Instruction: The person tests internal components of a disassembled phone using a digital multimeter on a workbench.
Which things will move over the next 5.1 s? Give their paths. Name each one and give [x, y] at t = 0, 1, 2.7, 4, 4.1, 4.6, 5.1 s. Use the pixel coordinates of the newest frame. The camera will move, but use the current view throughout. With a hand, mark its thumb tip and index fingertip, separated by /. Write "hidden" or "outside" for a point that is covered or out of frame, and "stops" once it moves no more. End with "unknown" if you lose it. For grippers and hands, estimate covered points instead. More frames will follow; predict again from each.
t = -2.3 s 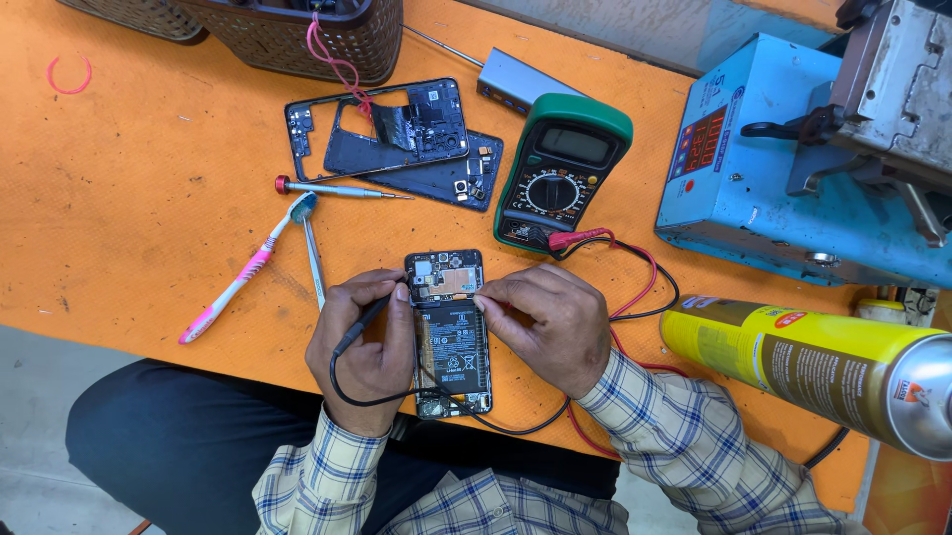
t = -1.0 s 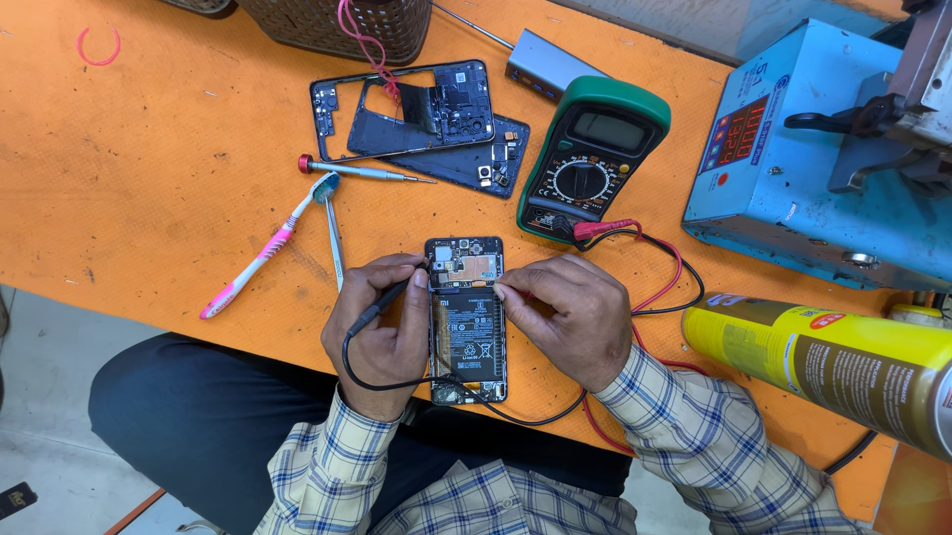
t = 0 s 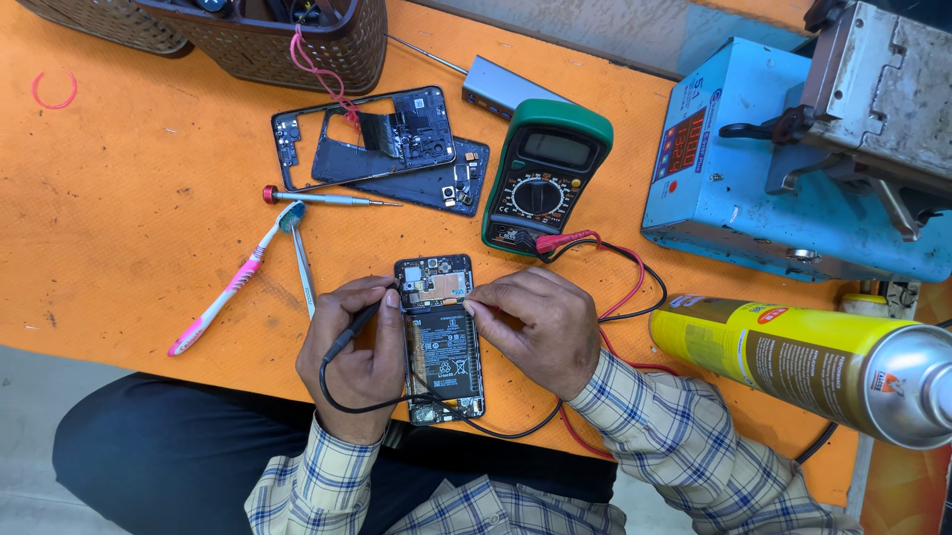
black multimeter probe: [355, 325] [345, 332] [379, 342] [371, 334] stops
left hand: [393, 296]/[377, 294] [390, 299]/[374, 296] [419, 315]/[406, 305] [415, 309]/[399, 298] stops

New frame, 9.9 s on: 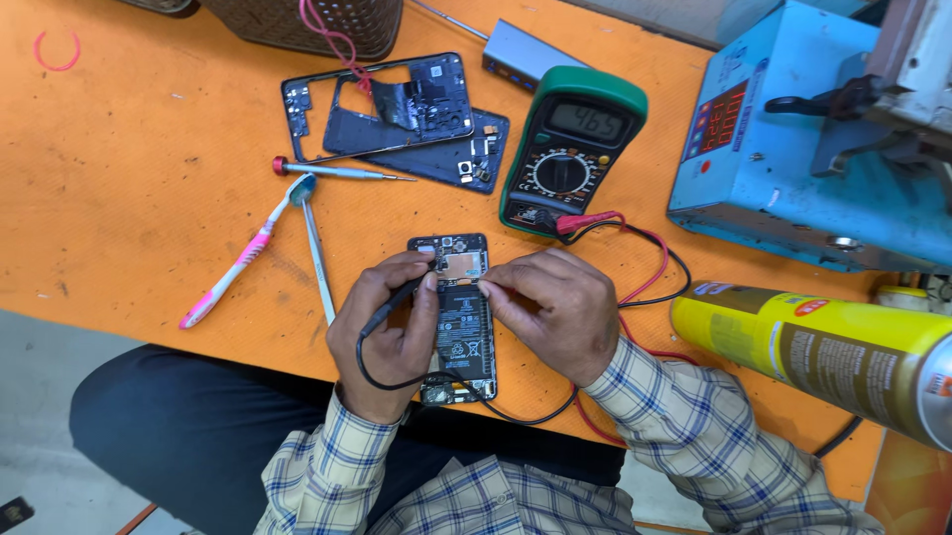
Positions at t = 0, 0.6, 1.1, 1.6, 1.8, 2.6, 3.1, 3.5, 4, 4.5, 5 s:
black multimeter probe: [387, 308] [389, 306] [391, 307] [392, 307] [395, 305] [387, 303] [387, 302] [387, 300] [388, 302] [404, 298] [415, 289]
red multimeter probe: [510, 294] [511, 296] [514, 295] [513, 296] [514, 294] [512, 295] [512, 296] [514, 295] [515, 298] [530, 310] [528, 321]
left hand: [431, 278]/[419, 268] [434, 279]/[419, 271] [434, 278]/[419, 267] [435, 280]/[421, 267] [436, 280]/[421, 269] [430, 277]/[416, 263] [430, 274]/[416, 263] [431, 276]/[415, 264] [430, 278]/[415, 264] [443, 283]/[433, 271] [452, 283]/[448, 272]
right hand: [485, 290]/[493, 278] [486, 292]/[492, 277] [487, 288]/[496, 277] [487, 290]/[494, 277] [487, 290]/[496, 278] [488, 292]/[493, 279] [488, 290]/[495, 278] [488, 289]/[496, 279] [487, 291]/[494, 278] [502, 300]/[508, 290] [502, 312]/[509, 302]

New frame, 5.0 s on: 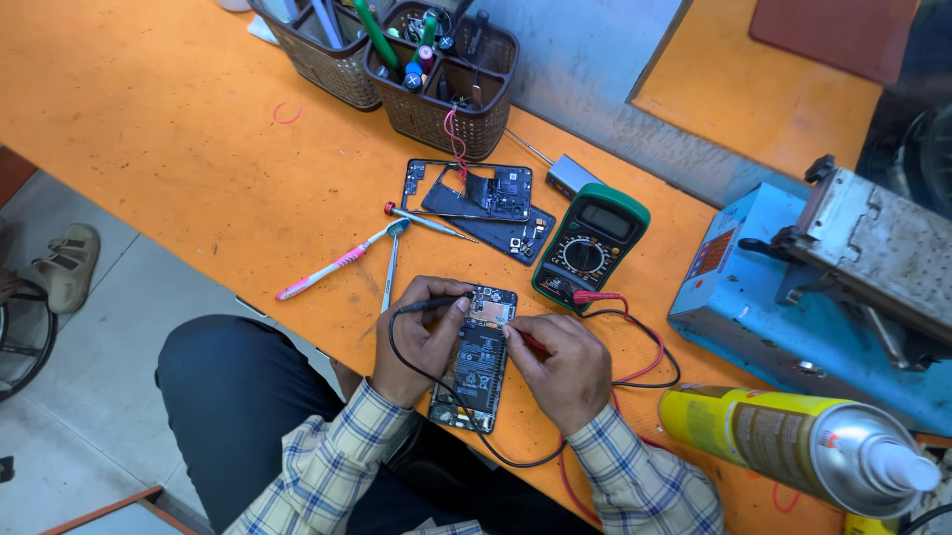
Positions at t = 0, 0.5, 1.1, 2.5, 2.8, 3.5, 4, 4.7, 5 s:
black multimeter probe: [428, 305] [435, 291] [413, 265] [413, 302] [413, 304] [410, 307] stops
red multimeter probe: [531, 343] [524, 339] [524, 304] [524, 319] stops
left hand: [464, 301]/[461, 292] [464, 294]/[462, 287] [449, 263]/[446, 252] [445, 296]/[435, 283] stops
right hand: [507, 333]/[515, 325] [503, 330]/[511, 325] [497, 294]/[504, 287] [497, 310]/[502, 300] stops

